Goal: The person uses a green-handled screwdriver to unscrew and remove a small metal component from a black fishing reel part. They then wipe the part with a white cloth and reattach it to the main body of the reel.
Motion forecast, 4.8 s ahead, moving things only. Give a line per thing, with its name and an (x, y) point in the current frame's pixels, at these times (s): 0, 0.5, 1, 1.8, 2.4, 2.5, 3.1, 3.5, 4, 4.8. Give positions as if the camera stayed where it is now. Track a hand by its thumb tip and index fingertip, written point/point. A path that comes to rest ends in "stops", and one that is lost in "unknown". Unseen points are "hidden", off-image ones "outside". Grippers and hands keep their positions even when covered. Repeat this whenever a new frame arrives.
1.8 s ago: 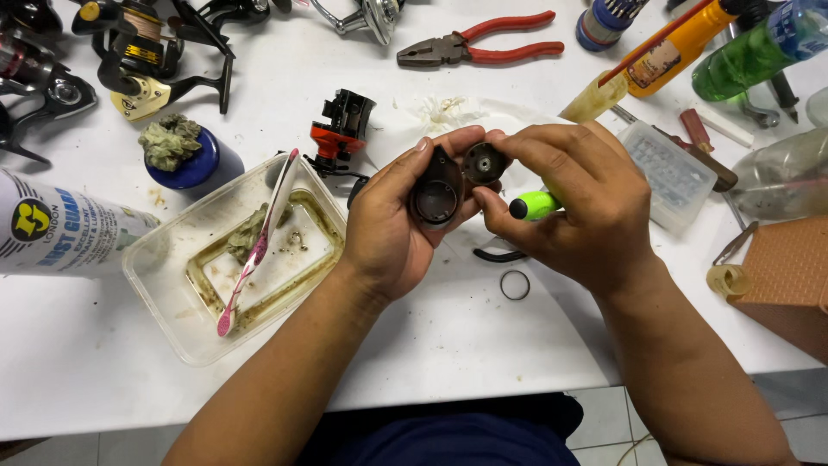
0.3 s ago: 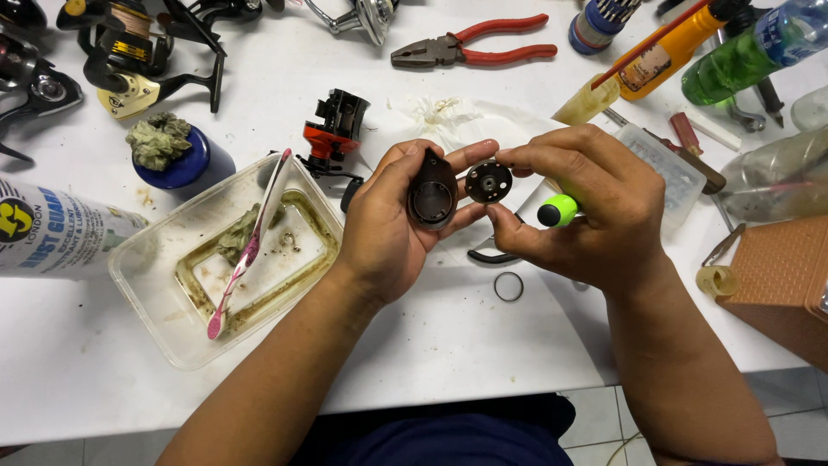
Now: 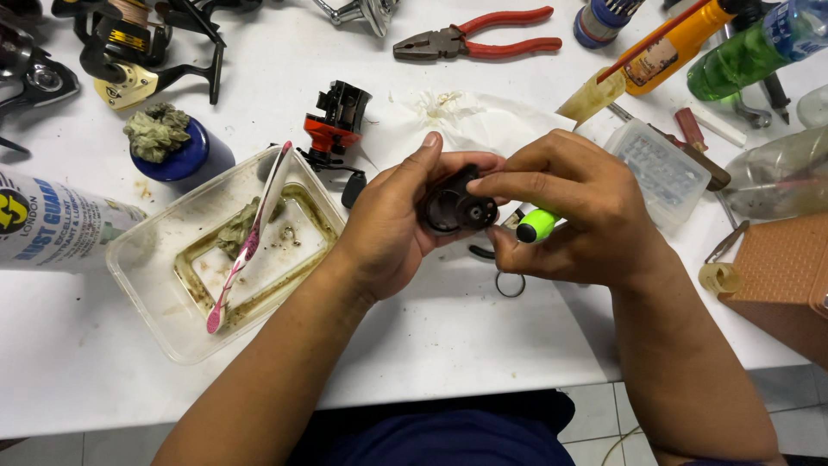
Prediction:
black reel side cover with red edge: (450, 201) (451, 199) (452, 202) (454, 207) (455, 210) (456, 210) (473, 195) (475, 196) (476, 194) (454, 168)
round perforated metal disc: (476, 212) (457, 211) (468, 211) (462, 216) (460, 219) (460, 219) (468, 209) (469, 209) (467, 205) (448, 181)
green-handled screwdriver: (541, 224) (528, 220) (533, 222) (522, 230) (515, 232) (514, 235) (544, 223) (537, 226) (546, 214) (573, 186)
left hand: (435, 136)/(494, 159) (428, 135)/(491, 155) (448, 149)/(496, 158) (445, 146)/(502, 160) (450, 149)/(500, 167) (452, 151)/(503, 168) (452, 222)/(505, 149) (455, 221)/(504, 150) (461, 209)/(501, 138) (453, 194)/(483, 124)
right hand: (503, 219)/(475, 185) (456, 239)/(476, 181) (480, 224)/(473, 184) (492, 217)/(456, 194) (486, 219)/(456, 195) (488, 220)/(455, 199) (476, 223)/(484, 183) (478, 220)/(485, 181) (482, 219)/(486, 169) (513, 172)/(511, 158)

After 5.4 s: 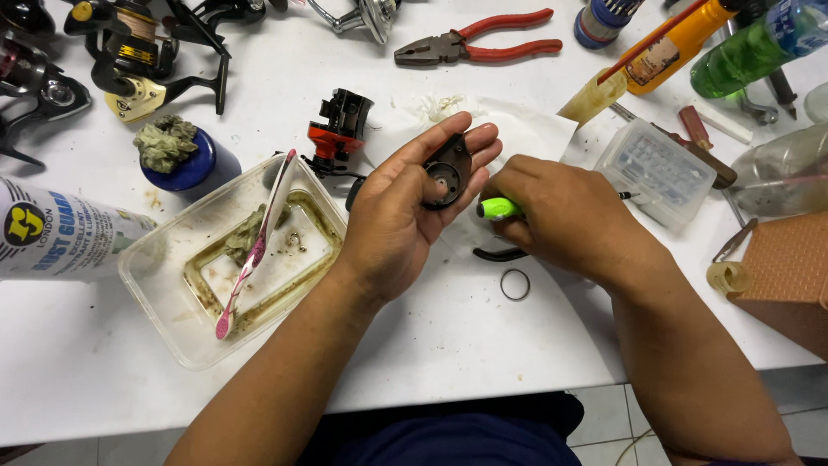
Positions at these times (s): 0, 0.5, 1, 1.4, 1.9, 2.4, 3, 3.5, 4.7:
black reel side cover with red edge: (446, 173) (458, 182) (469, 193) (478, 212) (484, 213) (488, 215) (488, 216) (489, 216) (475, 222)
round perforated metal disc: (441, 184) (453, 192) (466, 205) (476, 216) (476, 216) (482, 220) (482, 222) (484, 222) hidden
green-handled screwdriver: (505, 208) (586, 192) (537, 202) (520, 216) (545, 182) (675, 159) (675, 171) (668, 174) (519, 205)
left hand: (440, 192)/(468, 120) (448, 202)/(485, 131) (464, 211)/(489, 140) (465, 230)/(501, 155) (462, 229)/(505, 184) (469, 234)/(512, 178) (471, 235)/(518, 177) (473, 235)/(517, 177) (468, 231)/(498, 171)
right hand: (501, 221)/(501, 202) (517, 164)/(524, 169) (487, 182)/(485, 179) (476, 189)/(472, 187) (495, 172)/(487, 174) (672, 158)/(668, 144) (674, 176)/(674, 159) (666, 184)/(659, 163) (482, 206)/(486, 208)

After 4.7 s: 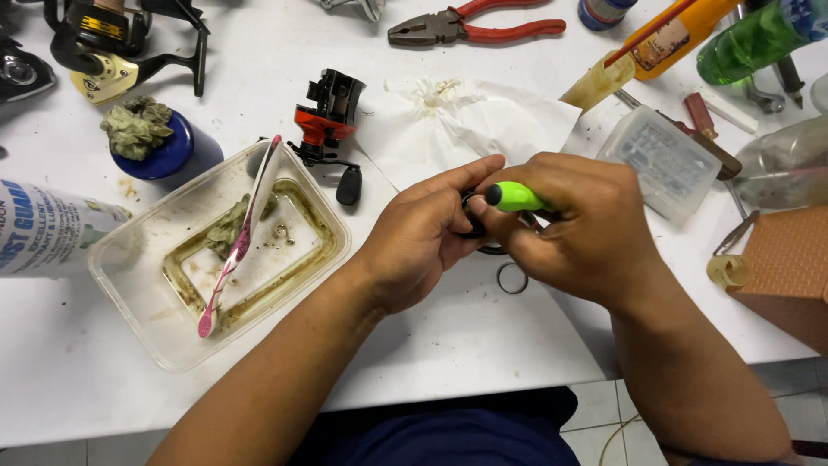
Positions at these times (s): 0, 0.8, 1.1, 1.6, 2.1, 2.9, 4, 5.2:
black reel side cover with red edge: (472, 215) (465, 171) (461, 168) (460, 167) (470, 154) (445, 145) (465, 156) (495, 208)
round perforated metal disc: hidden hidden hidden (458, 180) (454, 175) (444, 164) (467, 177) (492, 219)
green-handled screwdriver: (520, 198) (523, 179) (507, 183) (499, 210) (511, 217) (504, 227) (542, 233) (702, 184)
left hand: (465, 225)/(497, 161) (467, 201)/(477, 120) (464, 199)/(476, 127) (451, 190)/(481, 127) (472, 188)/(480, 91) (433, 171)/(453, 78) (453, 191)/(474, 99) (470, 191)/(510, 155)
right hand: (481, 199)/(485, 201) (483, 183)/(501, 210) (473, 188)/(482, 213) (473, 209)/(470, 188) (508, 184)/(477, 180) (505, 210)/(473, 171) (464, 194)/(481, 189) (680, 174)/(688, 154)

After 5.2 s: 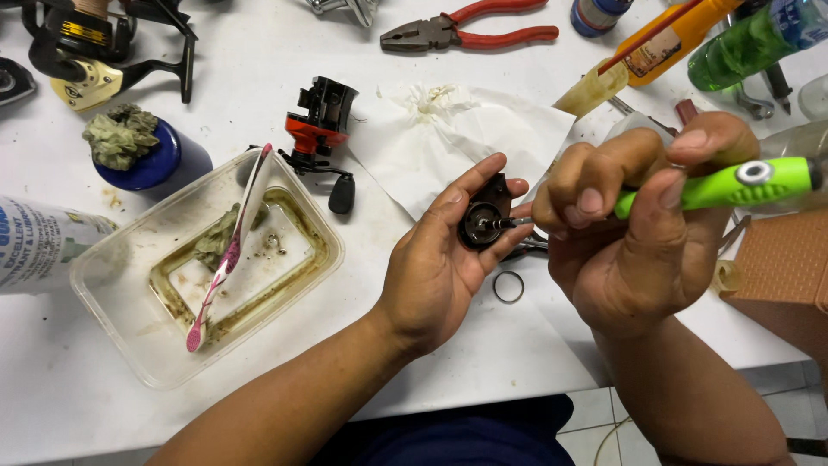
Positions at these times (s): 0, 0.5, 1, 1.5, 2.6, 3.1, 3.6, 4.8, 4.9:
black reel side cover with red edge: (485, 214) (488, 214) (485, 212) (482, 207) (478, 201) (478, 201) (471, 200) (462, 196) (463, 196)
round perforated metal disc: (483, 224) (485, 225) (483, 222) (480, 217) (474, 214) (474, 213) (467, 213) (458, 208) (458, 208)
green-handled screwdriver: (692, 193) (681, 192) (687, 195) (683, 227) (629, 297) (621, 270) (584, 249) (551, 246) (545, 210)
left hand: (459, 197)/(500, 160) (465, 196)/(504, 161) (463, 193)/(499, 158) (461, 193)/(494, 154) (464, 197)/(487, 149) (465, 195)/(486, 152) (457, 196)/(481, 153) (451, 193)/(470, 151) (449, 191)/(470, 151)
right hand: (670, 182)/(678, 162) (655, 179)/(663, 154) (661, 188)/(669, 159) (651, 219)/(664, 202) (611, 315)/(491, 274) (573, 351)/(728, 301) (679, 330)/(658, 253) (548, 281)/(605, 257) (586, 284)/(552, 236)

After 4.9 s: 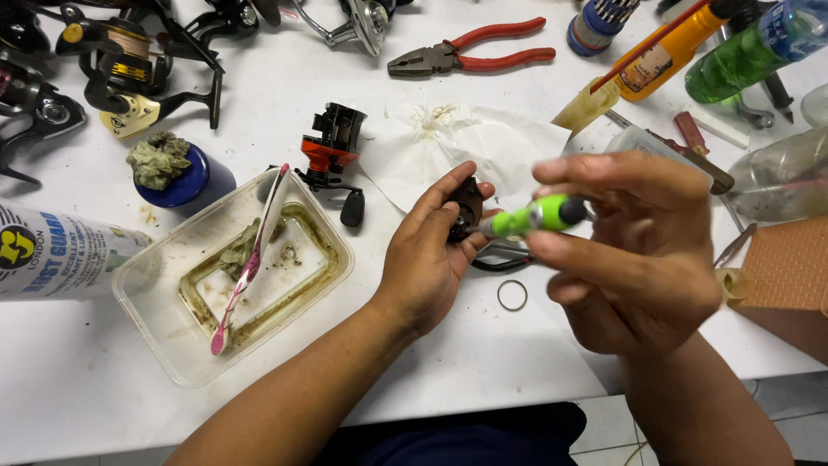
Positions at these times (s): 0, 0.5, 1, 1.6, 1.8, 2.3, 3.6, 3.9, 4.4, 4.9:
black reel side cover with red edge: (466, 208) (453, 210) (443, 209) (470, 203) (486, 224) (470, 194) (468, 190) (465, 189) (453, 182) (454, 183)
round perforated metal disc: (462, 220) (448, 221) (439, 218) (468, 212) (483, 226) (468, 202) (466, 197) (461, 196) (448, 190) (449, 191)
green-handled screwdriver: (530, 219) (458, 392) (401, 421) (624, 269) (681, 173) (623, 203) (593, 234) (569, 239) (522, 235) (518, 245)
left hand: (452, 204)/(472, 167) (434, 208)/(453, 169) (433, 199)/(453, 158) (481, 245)/(485, 159) (500, 248)/(518, 192) (496, 218)/(488, 168) (483, 208)/(484, 168) (474, 210)/(480, 166) (471, 190)/(459, 174) (472, 192)/(462, 175)
right hand: (568, 285)/(538, 242) (427, 354)/(361, 348) (400, 432)/(396, 382) (612, 292)/(584, 230) (683, 196)/(687, 139) (606, 208)/(762, 198) (566, 247)/(685, 244) (551, 259)/(634, 256) (564, 265)/(576, 241) (533, 267)/(560, 250)

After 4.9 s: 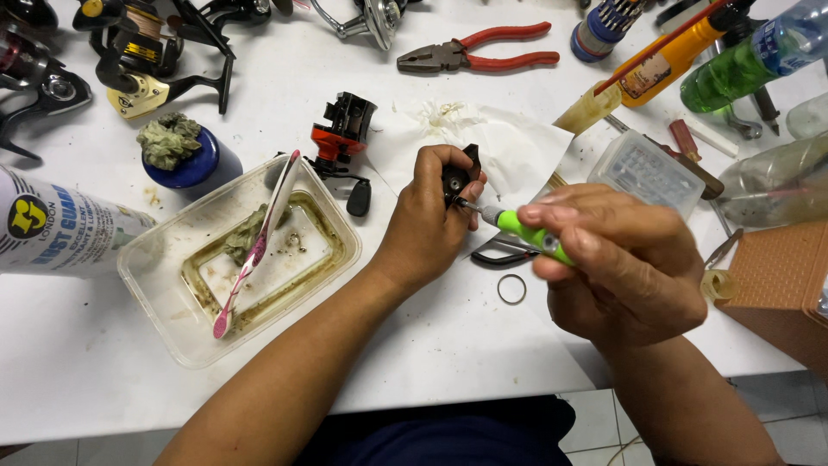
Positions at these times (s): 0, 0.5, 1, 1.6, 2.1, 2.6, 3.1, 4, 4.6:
black reel side cover with red edge: (459, 177) (461, 178) (461, 177) (458, 177) (458, 175) (458, 175) (444, 166) (449, 171) (450, 173)
round perforated metal disc: (454, 185) (456, 185) (456, 185) (453, 185) (452, 183) (453, 184) (440, 173) (445, 179) (446, 181)
green-handled screwdriver: (528, 232) (529, 228) (528, 234) (518, 230) (516, 232) (553, 225) (539, 191) (519, 204) (561, 175)
left hand: (477, 186)/(467, 170) (476, 187)/(467, 170) (476, 187)/(467, 169) (474, 188)/(465, 169) (475, 187)/(463, 167) (474, 187)/(464, 167) (463, 173)/(448, 157) (462, 174)/(455, 160) (465, 177)/(456, 160)
right hand: (541, 254)/(569, 235) (569, 274)/(570, 229) (527, 277)/(559, 254) (514, 271)/(543, 258) (512, 273)/(539, 265) (569, 262)/(608, 224) (511, 191)/(506, 180) (500, 205)/(499, 197) (514, 178)/(526, 172)

